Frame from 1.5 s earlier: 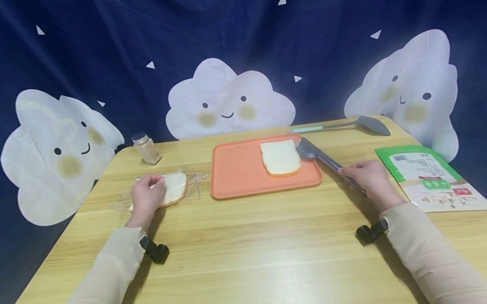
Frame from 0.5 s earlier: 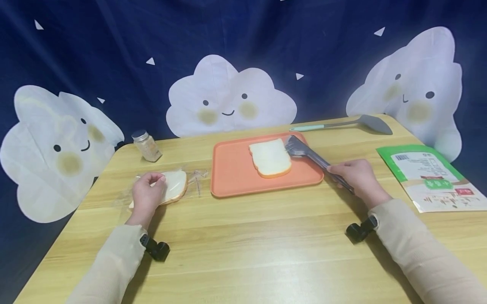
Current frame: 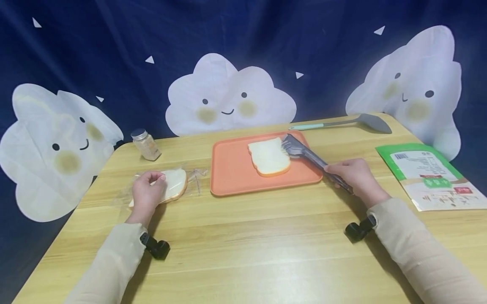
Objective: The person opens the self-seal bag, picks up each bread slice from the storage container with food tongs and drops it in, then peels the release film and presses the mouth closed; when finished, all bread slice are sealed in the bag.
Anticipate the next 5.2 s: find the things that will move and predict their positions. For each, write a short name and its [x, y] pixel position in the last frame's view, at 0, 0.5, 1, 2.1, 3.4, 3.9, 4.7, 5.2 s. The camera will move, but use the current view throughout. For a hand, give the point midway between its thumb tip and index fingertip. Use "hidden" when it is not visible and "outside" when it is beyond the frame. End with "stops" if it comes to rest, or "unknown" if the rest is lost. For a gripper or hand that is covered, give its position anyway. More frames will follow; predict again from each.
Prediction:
metal food tongs: [316, 160] [314, 166] [315, 166] [318, 157] [318, 144] [317, 141] [290, 137] [279, 142]
white bread slice: [269, 157] [267, 158] [267, 159] [274, 147] [274, 132] [274, 133] [254, 135] [248, 137]
right hand: [326, 170] [323, 175] [323, 176] [325, 169] [328, 155] [328, 155] [306, 155] [294, 156]

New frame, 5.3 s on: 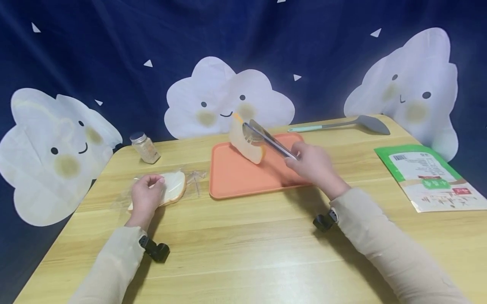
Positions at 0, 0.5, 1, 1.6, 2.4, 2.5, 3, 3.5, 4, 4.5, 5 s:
metal food tongs: [275, 144] [268, 150] [257, 154] [247, 153] [252, 151] [254, 151] [265, 162] [255, 178] [244, 190] [242, 197] [242, 202]
white bread slice: [244, 139] [241, 141] [239, 141] [237, 143] [242, 142] [243, 141] [244, 151] [232, 168] [219, 180] [214, 191] [213, 197]
right hand: [291, 160] [282, 164] [270, 166] [258, 166] [263, 164] [264, 165] [275, 171] [266, 188] [253, 201] [253, 206] [255, 211]

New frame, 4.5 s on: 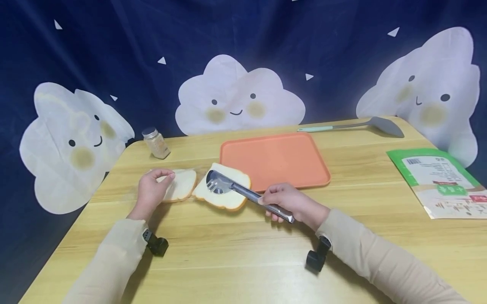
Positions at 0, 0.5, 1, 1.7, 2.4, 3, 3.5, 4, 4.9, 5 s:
metal food tongs: [250, 195] [250, 200] [250, 204] [256, 191] [246, 201] [248, 206] [244, 203] [239, 199] [232, 199] [230, 197]
white bread slice: [222, 187] [221, 194] [219, 201] [227, 185] [220, 192] [218, 200] [215, 198] [210, 193] [204, 195] [202, 193]
right hand: [261, 205] [262, 210] [265, 212] [267, 201] [258, 212] [260, 216] [256, 213] [252, 207] [244, 207] [244, 206]

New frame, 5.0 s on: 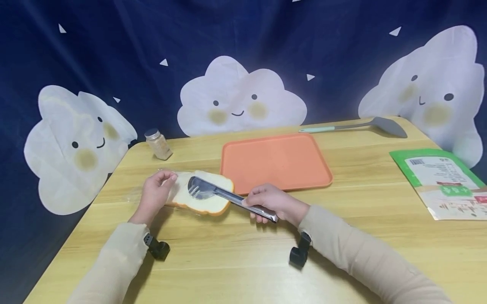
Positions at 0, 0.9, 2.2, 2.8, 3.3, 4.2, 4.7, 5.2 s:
metal food tongs: [231, 198] [226, 198] [237, 196] [230, 194] [226, 194] [220, 193] [219, 194] [217, 190]
white bread slice: [203, 193] [200, 194] [201, 192] [197, 189] [195, 187] [191, 186] [191, 187] [188, 182]
right hand: [245, 207] [238, 205] [251, 204] [243, 202] [238, 201] [231, 202] [230, 202] [227, 198]

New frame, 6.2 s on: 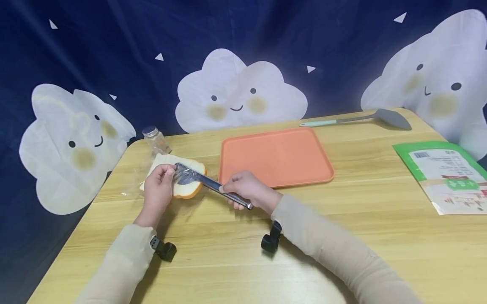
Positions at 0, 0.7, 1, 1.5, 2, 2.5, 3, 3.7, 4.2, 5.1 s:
white bread slice: [163, 171] [164, 176] [165, 178] [166, 181] [163, 181] [162, 180] [171, 180] stops
left hand: [170, 171] [174, 174] [175, 174] [172, 172] [177, 172] [178, 174] [174, 179] [164, 193] stops

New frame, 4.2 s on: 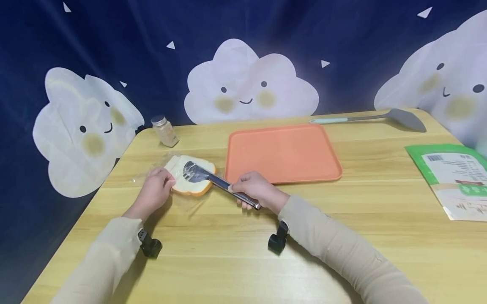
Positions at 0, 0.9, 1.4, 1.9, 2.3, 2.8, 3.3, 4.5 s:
metal food tongs: [221, 183] [221, 183] [221, 184] [218, 183] [216, 183] [213, 185] [207, 184] [203, 181]
white bread slice: [193, 176] [194, 175] [194, 176] [191, 176] [189, 177] [186, 178] [183, 177] [178, 175]
white bread slice: [177, 172] [177, 172] [177, 172] [183, 175] [187, 178] [192, 181] stops
left hand: [169, 183] [171, 183] [169, 175] [168, 172] [168, 174] [169, 174] [165, 172] [162, 173]
right hand: [230, 192] [231, 192] [231, 192] [229, 191] [226, 191] [221, 191] [217, 191] [211, 189]

